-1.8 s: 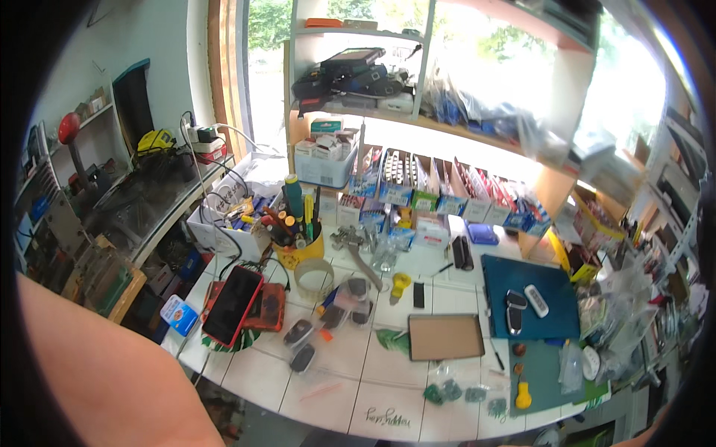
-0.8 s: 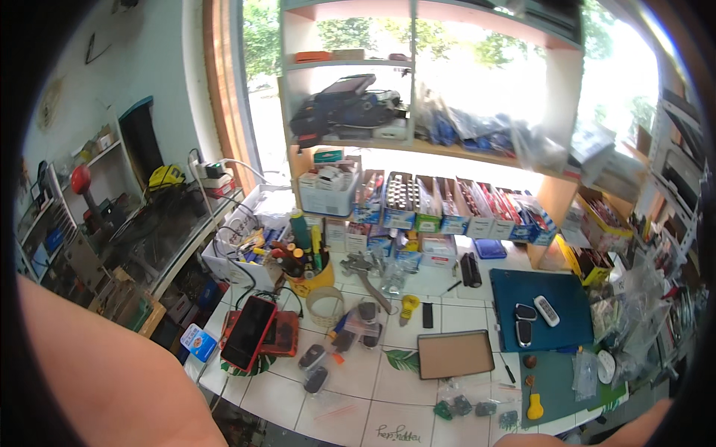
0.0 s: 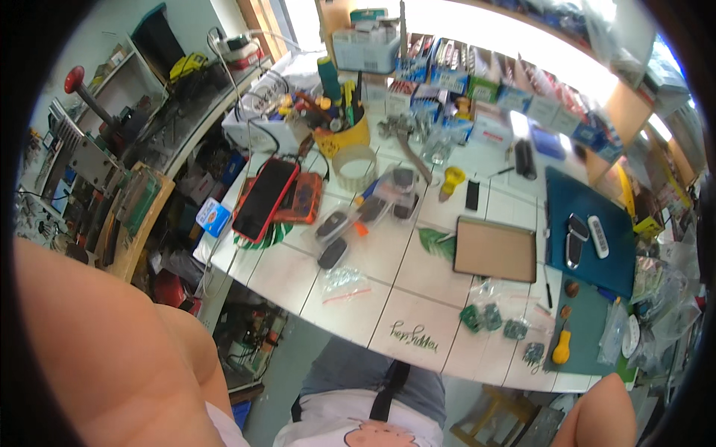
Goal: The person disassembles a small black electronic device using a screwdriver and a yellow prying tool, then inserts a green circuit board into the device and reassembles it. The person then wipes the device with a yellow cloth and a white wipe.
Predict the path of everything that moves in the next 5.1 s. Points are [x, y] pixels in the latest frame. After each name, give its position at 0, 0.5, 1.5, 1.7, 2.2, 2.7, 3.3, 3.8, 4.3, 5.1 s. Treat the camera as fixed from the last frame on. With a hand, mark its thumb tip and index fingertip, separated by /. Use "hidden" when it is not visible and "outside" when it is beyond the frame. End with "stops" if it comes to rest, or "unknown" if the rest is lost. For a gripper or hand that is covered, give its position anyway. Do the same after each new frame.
black car key fob with silver trim: [403, 178] [403, 178] [408, 308] [390, 315] [400, 320] [402, 312] [431, 313] [429, 298] [434, 324] [521, 383]
small clear plastic bag: [401, 181] [401, 181] [401, 306] [391, 317] [406, 327] [401, 321] [436, 311] [428, 293] [408, 225] [543, 334]
left hand: [333, 255]/[349, 180] [279, 228]/[280, 189] [386, 304]/[388, 299] [385, 336]/[385, 329] [407, 363]/[401, 355] [391, 335]/[385, 329] [409, 298]/[410, 292] [424, 268]/[414, 267] [392, 194]/[389, 197] [513, 347]/[527, 304]

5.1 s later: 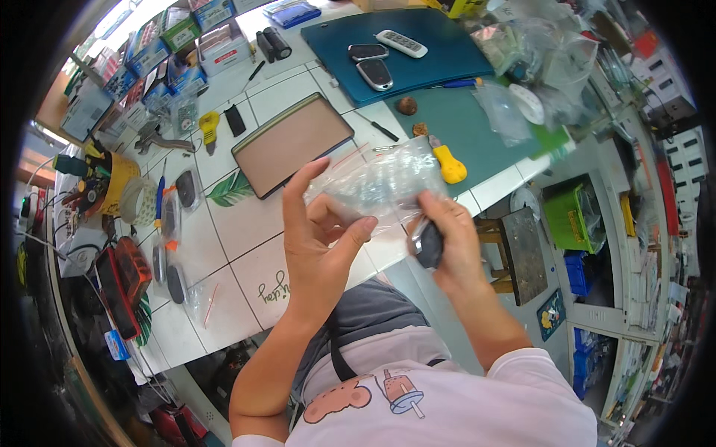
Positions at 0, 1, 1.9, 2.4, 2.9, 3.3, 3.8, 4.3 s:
black car key fob with silver trim: [427, 242] [551, 139] [290, 263] [291, 259] [326, 232] [320, 247] [314, 255] [283, 262]
small clear plastic bag: [386, 182] [511, 111] [502, 111] stops
left hand: [370, 222]/[336, 171] [343, 255]/[336, 219] [273, 267]/[277, 254] [271, 257]/[278, 251] [321, 255]/[315, 218] [311, 249]/[294, 214] [274, 240]/[292, 221] [246, 290]/[239, 274]
right hand: [426, 196]/[409, 201] [532, 123]/[535, 129] [306, 270]/[297, 246] [317, 259]/[300, 241] [365, 238]/[339, 212] [362, 257]/[338, 220] [353, 263]/[330, 231] [298, 269]/[292, 244]

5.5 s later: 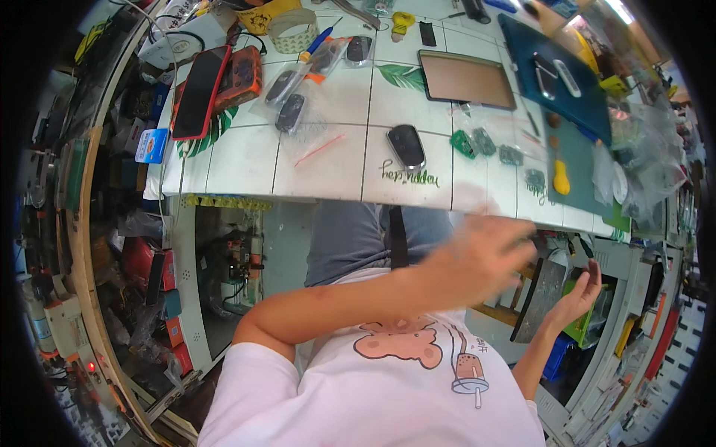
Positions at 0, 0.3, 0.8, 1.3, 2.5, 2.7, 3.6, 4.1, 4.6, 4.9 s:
left hand: [504, 288]/[528, 255] [411, 192]/[392, 125] [403, 156]/[420, 120] [634, 260]/[616, 301] [535, 390]/[538, 382] [521, 410]/[524, 403] outside outside outside outside
right hand: [588, 272]/[596, 259] [554, 198]/[567, 176] [571, 150]/[571, 126] [607, 296]/[621, 288] outside outside outside outside stops

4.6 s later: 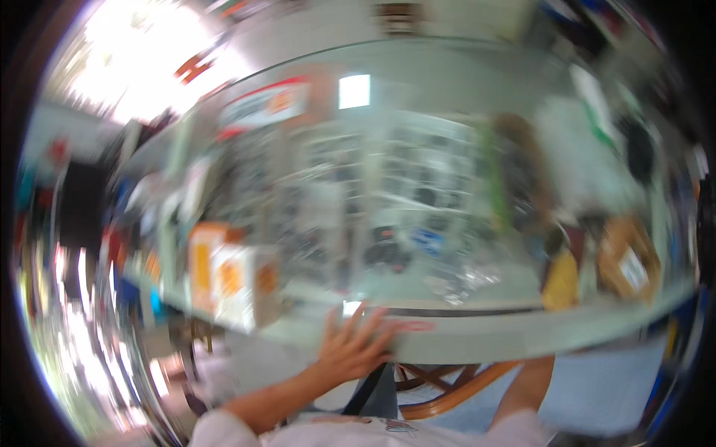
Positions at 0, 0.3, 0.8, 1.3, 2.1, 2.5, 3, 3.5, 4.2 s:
black car key fob with silver trim: [152, 403] [152, 403] [152, 403] [152, 403] [152, 403] [154, 403] [126, 387] [129, 390] [139, 404]
yellow cloth: [560, 282] [466, 371] [208, 438] [164, 409] [143, 396] [132, 385] [123, 390] [128, 395] [143, 405]
left hand: [389, 356]/[395, 324] [397, 373]/[396, 345] [211, 428]/[213, 420] [164, 406]/[167, 405] [155, 409]/[157, 412] [156, 400]/[156, 404] [131, 395]/[128, 394] [131, 392]/[129, 388] [139, 406]/[137, 398]
right hand: [557, 297]/[561, 296] [492, 354]/[498, 347] [214, 426]/[212, 418] [173, 399]/[177, 400] [138, 388]/[142, 390] [133, 384]/[136, 384] [128, 388]/[129, 385] [130, 387]/[134, 389] [138, 402]/[141, 402]

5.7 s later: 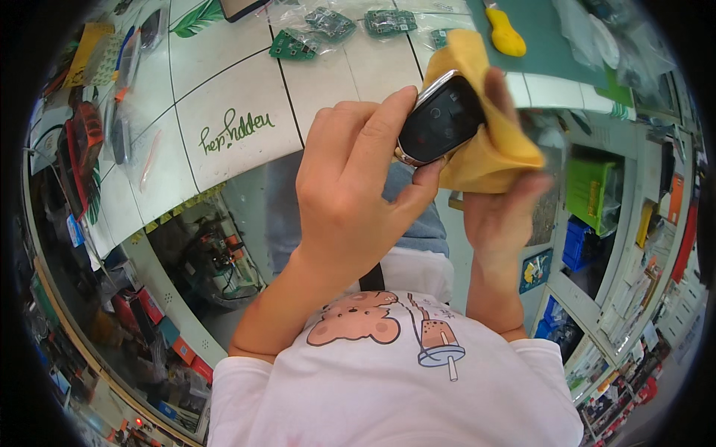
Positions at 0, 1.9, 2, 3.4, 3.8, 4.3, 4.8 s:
black car key fob with silver trim: [441, 120] [433, 163] [435, 163] [409, 138] [340, 124] [222, 97] [219, 85]
yellow cloth: [487, 129] [440, 126] [443, 124] [466, 168] [432, 151] [597, 28] [567, 33]
left hand: [406, 155]/[406, 94] [393, 204]/[406, 153] [395, 204]/[407, 151] [413, 188]/[376, 116] [352, 169]/[303, 104] [229, 128]/[195, 104] [487, 150]/[532, 120]
right hand: [562, 176]/[477, 76] [401, 193]/[433, 122] [403, 192]/[435, 122] [519, 130]/[452, 106] [507, 115]/[443, 93] [619, 13]/[600, 15] unknown

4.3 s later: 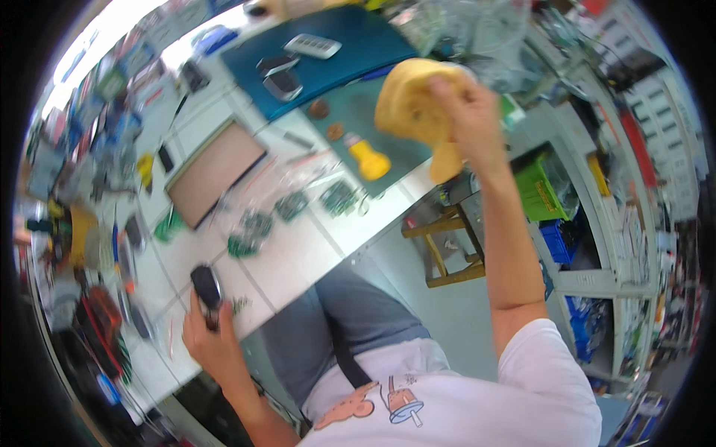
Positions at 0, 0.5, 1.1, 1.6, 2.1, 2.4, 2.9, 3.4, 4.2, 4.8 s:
silver wet wipe packet with green and blue dots: hidden [580, 29] [550, 20] [536, 34] [471, 99] [278, 310] [327, 341] [376, 325] [371, 280] [323, 304]
left hand: [220, 310]/[189, 297] [399, 255]/[417, 214] [450, 180]/[478, 166] [467, 188]/[483, 169] [490, 171]/[491, 169] [231, 252]/[279, 217] [330, 318]/[286, 262] [367, 287]/[382, 265] [339, 285]/[336, 282] [328, 278]/[325, 276]
right hand: [425, 81]/[418, 93] [534, 63]/[534, 59] [553, 32]/[554, 22] [541, 5]/[542, 1] [594, 60]/[603, 42] [379, 258]/[380, 272] [376, 293]/[362, 272] [415, 302]/[408, 280] [448, 283]/[456, 249] [408, 251]/[410, 243]

